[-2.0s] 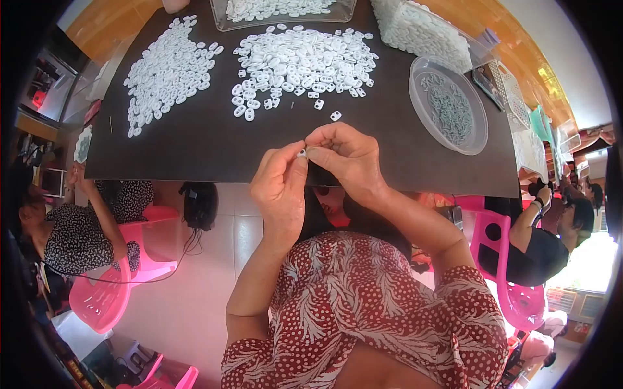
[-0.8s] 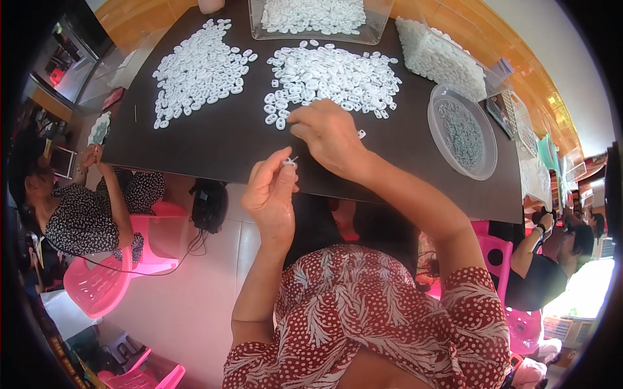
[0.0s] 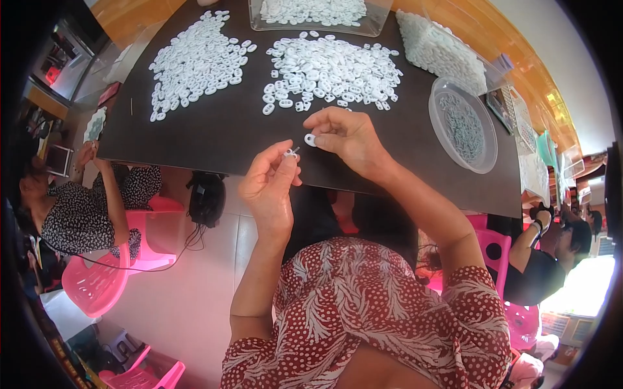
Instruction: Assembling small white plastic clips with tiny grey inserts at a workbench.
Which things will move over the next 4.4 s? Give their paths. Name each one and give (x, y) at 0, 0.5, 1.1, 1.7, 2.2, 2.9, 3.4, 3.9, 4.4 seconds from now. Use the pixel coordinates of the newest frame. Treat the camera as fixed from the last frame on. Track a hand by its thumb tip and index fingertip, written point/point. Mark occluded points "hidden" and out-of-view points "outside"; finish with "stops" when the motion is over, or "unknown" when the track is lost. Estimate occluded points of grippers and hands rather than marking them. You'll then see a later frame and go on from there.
white plastic clip plunger: (290, 155) (309, 154) (319, 157) (324, 160) (323, 161) (331, 171) (325, 166) stops
white oval clip shell: (311, 140) (323, 152) (333, 152) (338, 151) (341, 151) (342, 156) (342, 160) (339, 157) (335, 160)
tiny grey metal spring: (296, 150) (315, 153) (325, 157) (331, 158) (331, 158) (337, 168) (332, 163) stops
left hand: (292, 157)/(288, 142) (308, 156)/(308, 141) (318, 159)/(318, 147) (325, 163)/(323, 151) (324, 162)/(321, 147) (330, 173)/(330, 159) (323, 169)/(323, 156) stops
right hand: (316, 140)/(310, 128) (328, 153)/(320, 150) (336, 153)/(329, 152) (344, 150)/(336, 147) (347, 150)/(341, 147) (345, 155)/(342, 151) (344, 158)/(336, 154) (342, 153)/(335, 150) (339, 157)/(334, 156)

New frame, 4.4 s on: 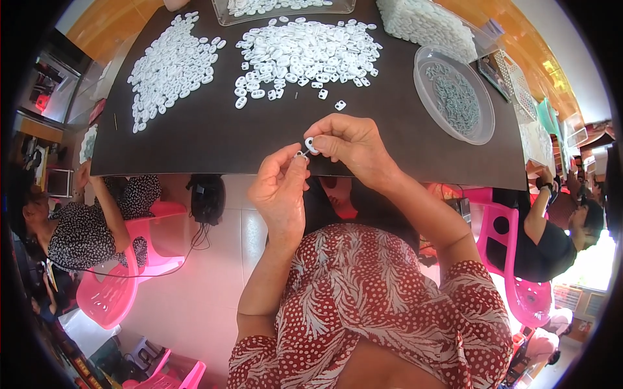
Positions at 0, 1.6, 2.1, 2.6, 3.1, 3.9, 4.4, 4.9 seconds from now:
white plastic clip plunger: (301, 155) (310, 153) (312, 157) (313, 160) stops
right hand: (316, 141)/(311, 141) (318, 156)/(313, 143) (320, 162)/(318, 141) (321, 162)/(321, 143) (320, 166)/(320, 145) (322, 158)/(320, 150) (318, 165)/(317, 150) (319, 169)/(323, 153)

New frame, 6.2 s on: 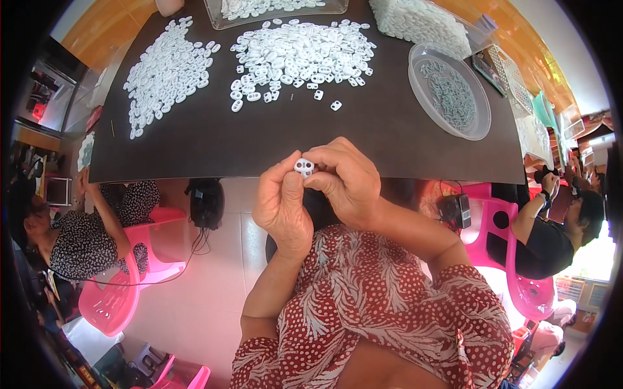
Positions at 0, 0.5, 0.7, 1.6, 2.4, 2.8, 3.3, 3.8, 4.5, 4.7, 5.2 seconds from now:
white plastic clip plunger: (267, 97) (267, 97) (267, 97) (267, 97) hidden hidden (280, 113) (289, 129) (292, 138) stops
tiny grey metal spring: (291, 96) (291, 96) (291, 96) (291, 96) hidden hidden hidden (303, 129) (298, 138) (299, 140) (293, 140)
left hand: (292, 174)/(293, 157) (292, 176)/(296, 165) (288, 174)/(295, 163) (263, 114)/(262, 106) (260, 103)/(265, 99) (259, 103)/(262, 98) (278, 113)/(278, 111) (287, 128)/(291, 123) (291, 136)/(294, 135) (292, 139)/(295, 138) (288, 142)/(290, 140)
right hand: (304, 179)/(310, 158) (302, 177)/(310, 160) (302, 172)/(308, 159) outside (300, 97)/(297, 95) (302, 103)/(306, 100) (310, 113)/(308, 108) (308, 129)/(304, 122) (304, 140)/(302, 131) (303, 142)/(301, 133) (299, 142)/(301, 136)

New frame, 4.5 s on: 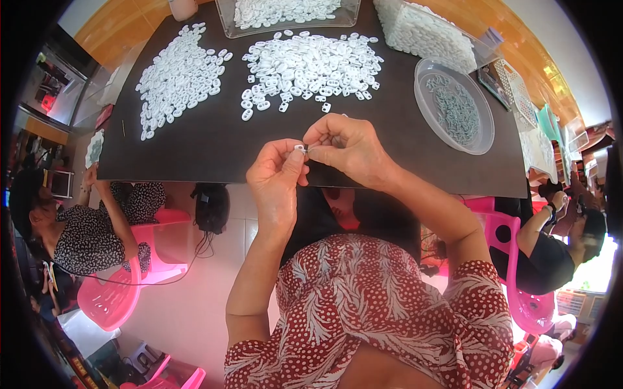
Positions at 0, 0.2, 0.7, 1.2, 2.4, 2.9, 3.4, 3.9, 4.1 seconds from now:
white plastic clip plunger: (300, 149) (300, 151) (296, 152) (293, 152) (253, 156) (288, 157) (292, 158) (296, 157) (298, 158)
white oval clip shell: (247, 115) (247, 115) (247, 115) (247, 115) (261, 127) (298, 142) (301, 147) (297, 151) (298, 152)
tiny grey metal spring: (306, 149) (306, 151) (301, 151) hidden (260, 153) (294, 152) (297, 154) hidden hidden
left hand: (298, 147)/(301, 146) (300, 150)/(302, 149) (296, 152)/(298, 151) (294, 154)/(297, 150) (254, 157)/(253, 149) (287, 158)/(286, 150) (292, 159)/(289, 151) (294, 158)/(292, 148) (295, 157)/(292, 147)
right hand: (311, 151)/(309, 142) (310, 153)/(308, 144) (306, 153)/(308, 147) (302, 151)/(308, 151) (269, 124)/(261, 118) (304, 139)/(298, 133) (307, 145)/(300, 139) (304, 149)/(299, 148) (306, 150)/(300, 149)

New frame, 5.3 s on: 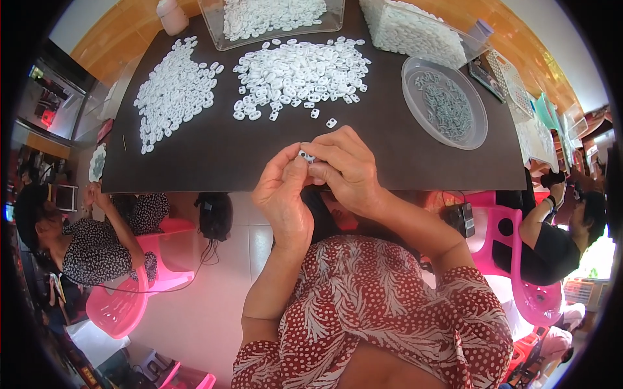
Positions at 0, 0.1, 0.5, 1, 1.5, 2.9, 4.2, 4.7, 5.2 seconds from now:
white plastic clip plunger: (308, 160) (313, 158) (327, 153) (333, 154) (334, 160) (344, 134) hidden hidden hidden
white oval clip shell: (306, 156) (311, 153) (327, 147) (332, 148) (333, 155) (344, 133) hidden hidden hidden
white plastic clip plunger: (331, 123) (331, 123) (331, 123) (331, 123) (331, 123) (331, 123) hidden (336, 148) (343, 159)
left hand: (298, 157)/(298, 148) (302, 156)/(301, 145) (319, 150)/(318, 138) (322, 155)/(320, 138) (319, 159)/(322, 148) (319, 143)/(319, 131) (327, 142)/(326, 140) (326, 146)/(330, 143) (337, 159)/(336, 156)
right hand: (316, 164)/(310, 147) (319, 162)/(315, 144) (333, 157)/(334, 139) (334, 161)/(343, 137) (332, 165)/(342, 143) (351, 137)/(355, 130) (392, 89)/(392, 85) (434, 107)/(435, 107) (431, 113)/(430, 111)

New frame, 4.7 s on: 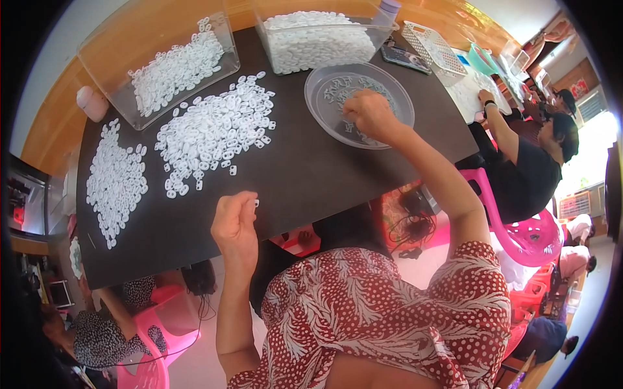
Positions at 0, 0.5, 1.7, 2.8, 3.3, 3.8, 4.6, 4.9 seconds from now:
white plastic clip plunger: (256, 202) (268, 208) (266, 208) (264, 210) (262, 208) (259, 205) (236, 207) (236, 205)
left hand: (250, 201)/(252, 197) (265, 207)/(264, 204) (259, 207)/(260, 204) (258, 208)/(260, 205) (256, 207)/(259, 204) (255, 204)/(257, 197) (236, 205)/(238, 202) (237, 206)/(236, 198)
right hand: (351, 112)/(352, 111) (349, 120)/(347, 118) (347, 124)/(347, 123) (355, 130)/(355, 129) (348, 125)/(350, 126) (294, 169)/(292, 163) (253, 200)/(252, 196) (253, 201)/(250, 196)

